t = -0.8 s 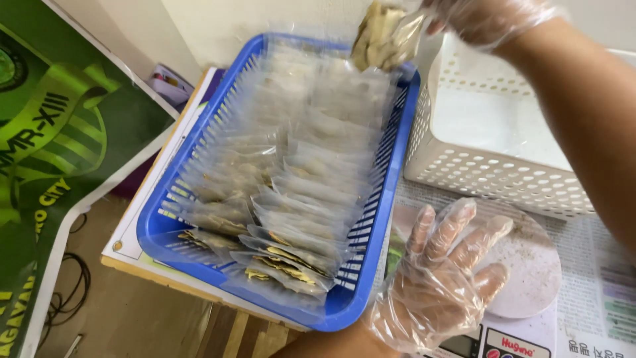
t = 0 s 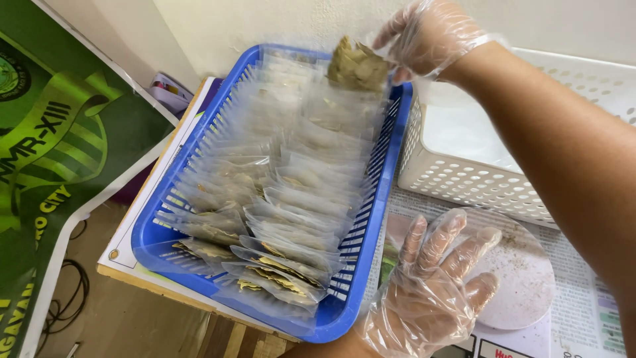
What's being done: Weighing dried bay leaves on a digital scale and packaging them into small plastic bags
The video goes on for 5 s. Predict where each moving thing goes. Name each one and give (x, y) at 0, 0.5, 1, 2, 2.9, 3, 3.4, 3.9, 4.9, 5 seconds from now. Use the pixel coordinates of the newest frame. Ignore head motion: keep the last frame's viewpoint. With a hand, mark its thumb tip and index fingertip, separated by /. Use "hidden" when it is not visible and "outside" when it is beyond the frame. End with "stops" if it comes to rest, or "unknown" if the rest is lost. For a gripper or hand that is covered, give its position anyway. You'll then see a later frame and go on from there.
small clear bag filled with bay leaves: (359, 67) (342, 88) (345, 93) hidden hidden hidden hidden hidden hidden hidden
small empty clear plastic bag: hidden hidden hidden (460, 138) (594, 126) outside outside outside outside outside
left hand: (495, 280)/(488, 268) (487, 280)/(484, 239) (487, 276)/(481, 236) (485, 290)/(481, 262) (501, 284)/(510, 261) (534, 298)/(540, 247) outside outside outside outside
right hand: (397, 58)/(378, 54) (388, 85)/(359, 87) (347, 85)/(334, 91) (501, 122)/(462, 125) outside outside outside outside outside outside

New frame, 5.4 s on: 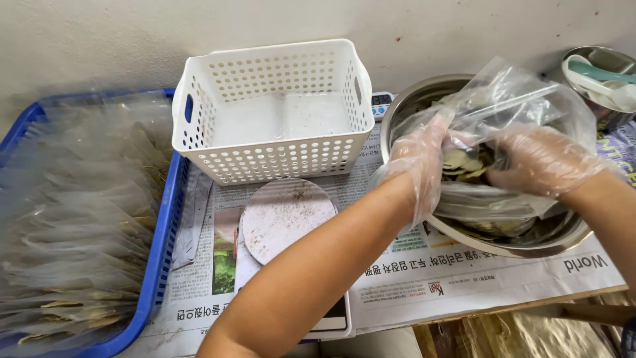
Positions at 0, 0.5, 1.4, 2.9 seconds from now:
small empty clear plastic bag: (494, 109) (475, 136) (443, 136) (438, 152)
left hand: (451, 108)/(464, 146) (420, 129)/(443, 150) (393, 131)/(402, 154) (387, 136)/(404, 163)
right hand: (487, 172)/(487, 147) (480, 154)/(459, 143) (498, 125)/(489, 120) (506, 150)/(507, 164)

